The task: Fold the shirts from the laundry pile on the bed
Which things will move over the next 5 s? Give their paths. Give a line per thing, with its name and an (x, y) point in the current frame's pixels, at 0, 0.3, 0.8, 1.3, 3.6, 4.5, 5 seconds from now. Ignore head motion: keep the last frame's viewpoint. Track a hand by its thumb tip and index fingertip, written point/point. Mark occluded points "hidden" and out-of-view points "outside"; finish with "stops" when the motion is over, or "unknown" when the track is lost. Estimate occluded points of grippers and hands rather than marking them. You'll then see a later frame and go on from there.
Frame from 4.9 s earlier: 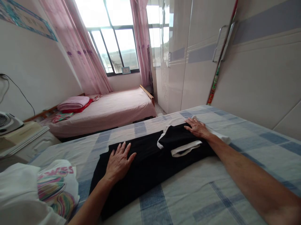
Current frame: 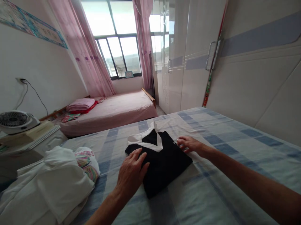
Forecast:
black shirt with white collar: (160, 159) (158, 160) (162, 152) (157, 121) (160, 152) (174, 130) (225, 121)
left hand: (147, 163)/(148, 155) (141, 163)/(137, 162) (138, 142)/(139, 141) (140, 118)/(137, 115) (157, 161)/(165, 153) (152, 151)/(147, 141) (153, 156)/(153, 150)
right hand: (176, 140)/(177, 140) (164, 141)/(168, 145) (175, 129)/(170, 124) (181, 123)/(178, 112) (169, 151)/(167, 143) (184, 128)/(180, 121) (231, 133)/(235, 126)

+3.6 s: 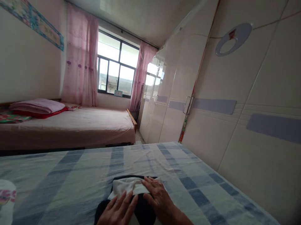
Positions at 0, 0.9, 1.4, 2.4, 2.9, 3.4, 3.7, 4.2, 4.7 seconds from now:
black shirt with white collar: (132, 197) (153, 175) (198, 163) (217, 196) stops
left hand: (123, 213)/(137, 199) (120, 195)/(118, 178) (119, 203)/(122, 191) (84, 183)/(88, 172) unknown
right hand: (142, 195)/(141, 182) (164, 166)/(161, 157) (202, 177)/(204, 169) (134, 195)/(136, 181) (133, 196)/(136, 181) (134, 196)/(136, 181) (136, 200)/(137, 183) (142, 183)/(136, 182) (137, 191)/(134, 192)

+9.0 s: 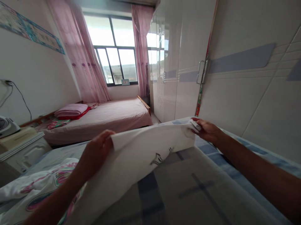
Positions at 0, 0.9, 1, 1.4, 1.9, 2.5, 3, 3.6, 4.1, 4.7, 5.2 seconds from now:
white T-shirt with small dark print: (141, 159) (151, 182) (149, 177) (143, 160) (143, 160) (145, 159) (151, 176) (155, 181) stops
right hand: (194, 122)/(193, 118) (215, 177)/(211, 173) (205, 160)/(202, 157) (189, 144)/(190, 140) (194, 148)/(194, 147) (195, 144)/(193, 144) (234, 165)/(230, 165) (197, 160)/(200, 161) (219, 174)/(223, 174) (225, 172)/(220, 161) (197, 175)/(190, 162)

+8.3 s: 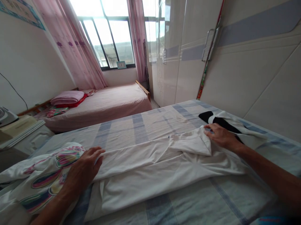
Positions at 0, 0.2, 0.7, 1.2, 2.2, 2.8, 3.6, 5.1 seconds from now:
white T-shirt with small dark print: (162, 167) (163, 166) (160, 166) (160, 166) (168, 162) (193, 158) stops
left hand: (102, 157)/(105, 152) (105, 155)/(108, 151) (113, 164)/(114, 152) (103, 172)/(99, 165) (124, 157)/(121, 150) (175, 149)/(174, 142) (181, 168)/(173, 148) (181, 170)/(171, 148)
right hand: (205, 131)/(204, 128) (200, 130)/(200, 128) (195, 129)/(194, 120) (189, 142)/(186, 133) (184, 154)/(177, 145) (203, 139)/(197, 129) (218, 157)/(228, 161) (195, 141)/(196, 132)

